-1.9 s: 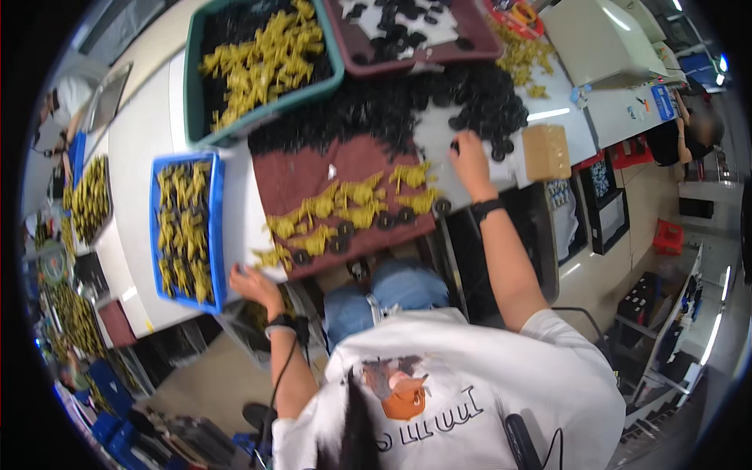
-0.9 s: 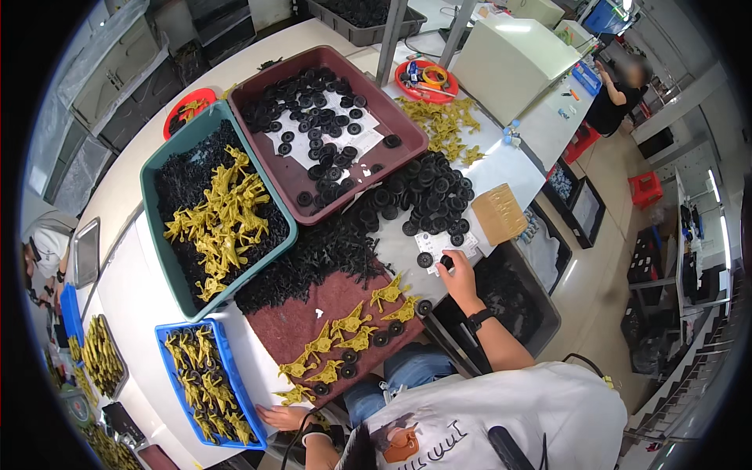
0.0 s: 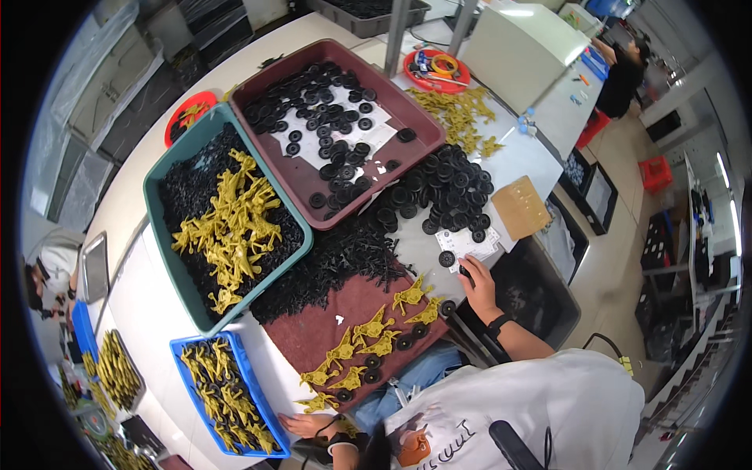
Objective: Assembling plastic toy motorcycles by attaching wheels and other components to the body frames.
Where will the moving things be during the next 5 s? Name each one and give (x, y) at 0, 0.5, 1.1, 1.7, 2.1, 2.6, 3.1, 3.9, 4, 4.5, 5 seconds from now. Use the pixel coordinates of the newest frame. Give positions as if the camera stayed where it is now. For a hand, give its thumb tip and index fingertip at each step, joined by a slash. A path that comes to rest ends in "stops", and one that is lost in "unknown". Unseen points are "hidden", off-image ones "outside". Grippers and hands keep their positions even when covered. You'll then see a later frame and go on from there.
black spoked toy wheel: (464, 271) (465, 266) (423, 371) (335, 404) stops
black spoked toy wheel: (466, 273) (468, 269) (427, 369) (339, 404) (336, 408) (309, 415) stops
left hand: (291, 416)/(277, 414) (292, 412)/(281, 410) (317, 428)/(312, 422) (313, 416)/(307, 409) (312, 418)/(304, 412) (294, 425)/(287, 417) (320, 469)/(320, 463) (323, 357)/(323, 347) (325, 358)/(324, 348) (371, 371)/(366, 357) (330, 328)/(327, 321)
right hand: (461, 276)/(463, 260) (461, 271)/(464, 258) (424, 373)/(423, 360) (343, 406)/(331, 403) (343, 410)/(325, 406) (319, 417)/(305, 415) (369, 390)/(362, 385) (475, 316)/(473, 306) (476, 318)/(474, 307) (342, 425)/(321, 421) (385, 431)/(366, 434)

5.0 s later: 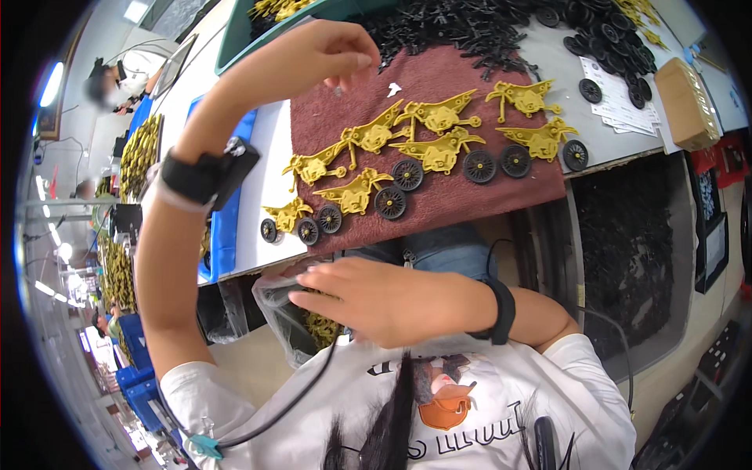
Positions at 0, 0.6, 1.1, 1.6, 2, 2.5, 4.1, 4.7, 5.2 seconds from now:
yellow motorcycle body half shell: (314, 166) (314, 166) (314, 166) (314, 166) (314, 166) hidden (295, 214) (302, 211) (293, 223)
black toy handlebar: hidden hidden hidden (538, 28) (416, 109) (288, 187) (271, 205) (291, 193) (281, 201)
small black toy kickstand: hidden hidden hidden (276, 245) (296, 233) hidden (281, 241) (298, 239) (290, 242)
left hand: (363, 64)/(369, 65) (377, 71)/(370, 62) (288, 183)/(292, 165) (273, 251)/(273, 258) (299, 238)/(290, 247) (306, 238)/(300, 244) (282, 239)/(266, 206) (282, 231)/(274, 204) (279, 243)/(266, 217)
right hand: (347, 320)/(305, 295) (628, 81)/(618, 61) (516, 63)/(520, 51) (541, 43)/(537, 36) (420, 128)/(415, 114) (293, 196)/(293, 183) (279, 222)/(277, 207) (308, 211)/(304, 200) (290, 226)/(274, 193)

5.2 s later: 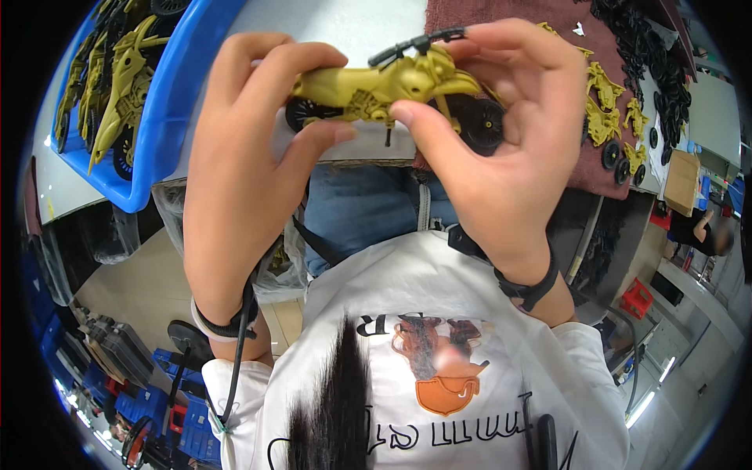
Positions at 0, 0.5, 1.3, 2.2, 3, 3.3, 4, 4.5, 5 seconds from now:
yellow toy motorcycle body frame: (378, 89) (386, 157) (469, 129) (488, 237) hidden hidden hidden hidden hidden
black spoked toy wheel: (476, 123) (490, 132) (513, 148) hidden hidden hidden hidden hidden hidden
black spoked toy wheel: (310, 113) (335, 110) (386, 108) (506, 274) hidden hidden hidden hidden hidden
yellow motorcycle body half shell: (378, 94) (381, 171) (466, 135) (480, 242) hidden hidden hidden hidden hidden
black toy handlebar: (417, 46) (453, 127) hidden hidden hidden hidden hidden hidden hidden
small black toy kickstand: (389, 134) (391, 150) (396, 179) (380, 251) hidden hidden hidden hidden hidden
left hand: (321, 122)/(326, 60) (352, 207)/(316, 124) (429, 194)/(385, 118) (437, 234)/(403, 207) unknown
right hand: (407, 101)/(444, 27) (424, 222)/(436, 102) (480, 183)/(490, 89) (415, 244)/(436, 194) (436, 203)/(457, 119) (460, 196)/(469, 152) (94, 240)/(57, 191) (292, 330)/(265, 324) (324, 271)/(286, 263)

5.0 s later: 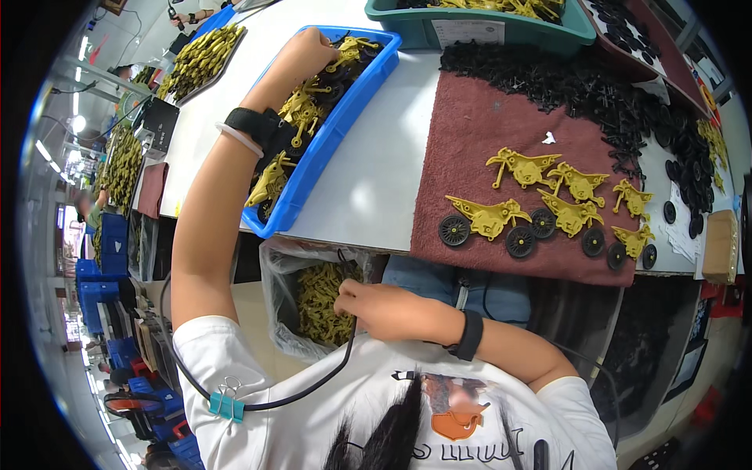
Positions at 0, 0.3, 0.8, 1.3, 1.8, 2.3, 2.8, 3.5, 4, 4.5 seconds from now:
left hand: (340, 51)/(325, 47) (302, 184)/(309, 183) (355, 311)/(351, 297) (207, 380)/(219, 380) (253, 255)/(256, 249) (481, 219)/(483, 197) (530, 100)/(533, 91) (524, 127)/(514, 114) (438, 255)/(424, 258) (446, 241)/(433, 243)
right hand: (366, 323)/(342, 308) (368, 297)/(357, 295) (321, 355)/(310, 353) (355, 357)/(340, 350) (396, 354)/(387, 337) (632, 281)/(635, 264) (676, 246)/(678, 233) (661, 223)/(668, 205) (658, 217)/(664, 194) (675, 221)/(686, 206)

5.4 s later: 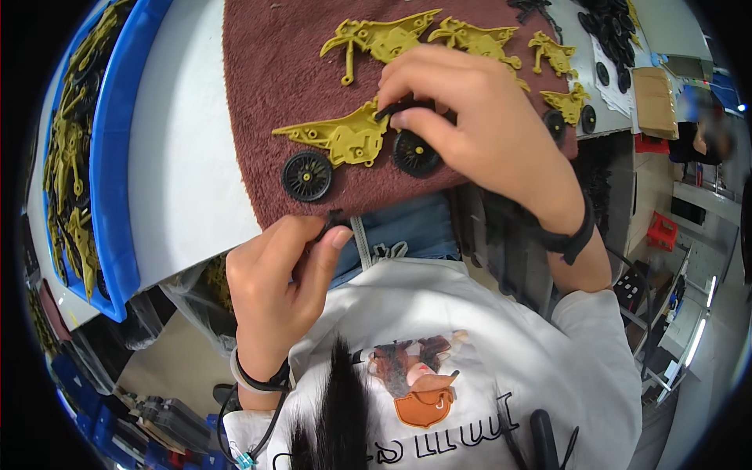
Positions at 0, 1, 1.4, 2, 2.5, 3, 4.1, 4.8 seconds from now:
yellow motorcycle frame with two wheels: (347, 136) (306, 166) (315, 163) (320, 148) (273, 177) (316, 157) (289, 211) (310, 171)
yellow motorcycle body half shell: (385, 38) (385, 38) (386, 40) (388, 43) (333, 191) (321, 145) (303, 219) (325, 171)
black toy handlebar: (399, 108) (352, 146) (331, 121) (344, 101) (332, 106) (317, 111) (362, 190) (391, 142)
small black toy kickstand: (334, 219) (322, 199) hidden hidden hidden hidden hidden hidden
left hand: (340, 230)/(320, 240) (330, 211)/(315, 225) (330, 206)/(319, 226) (349, 194)/(325, 214) (274, 201)/(244, 134) (286, 187)/(283, 132) (287, 248)/(251, 184) (318, 237)/(288, 184)
right hand: (407, 114)/(397, 97) (373, 146)/(356, 130) (344, 135)/(318, 106) (365, 61)/(367, 8) (366, 277)/(285, 205) (341, 151)/(328, 121) (335, 258)/(331, 155) (358, 203)/(356, 123)

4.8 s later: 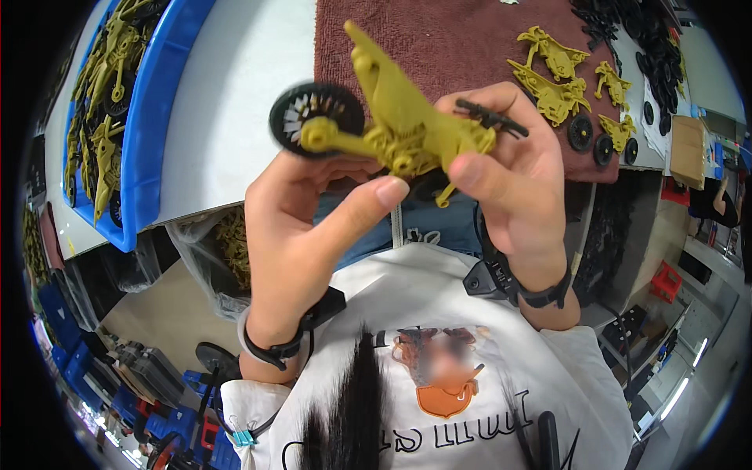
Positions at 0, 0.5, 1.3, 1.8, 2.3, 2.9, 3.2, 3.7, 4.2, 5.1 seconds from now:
yellow motorcycle frame with two wheels: (405, 123) (466, 177) (458, 182) (454, 210) (444, 218) (433, 232) (417, 185) (419, 209) (439, 195) hidden
yellow motorcycle body half shell: (409, 132) (466, 201) (457, 197) (449, 219) (439, 227) (429, 241) (416, 196) (420, 215) (444, 200) hidden
small black toy kickstand: hidden (372, 194) (371, 187) (373, 215) (363, 235) (322, 242) (315, 183) hidden hidden hidden
left hand: (396, 192)/(369, 134) (396, 195)/(375, 166) (402, 221)/(358, 159) (389, 208)/(379, 166) (383, 235)/(370, 203) (372, 246)/(336, 202) (338, 193)/(321, 163) (377, 206)/(383, 167) (383, 213)/(403, 171) unknown
right hand: (455, 164)/(456, 93) (398, 215)/(408, 150) (396, 245)/(403, 147) (388, 226)/(407, 169) (384, 247)/(397, 184) (365, 232)/(374, 195) (390, 238)/(412, 126) (408, 259)/(436, 178) (420, 234)/(450, 175) (465, 138)/(505, 71)

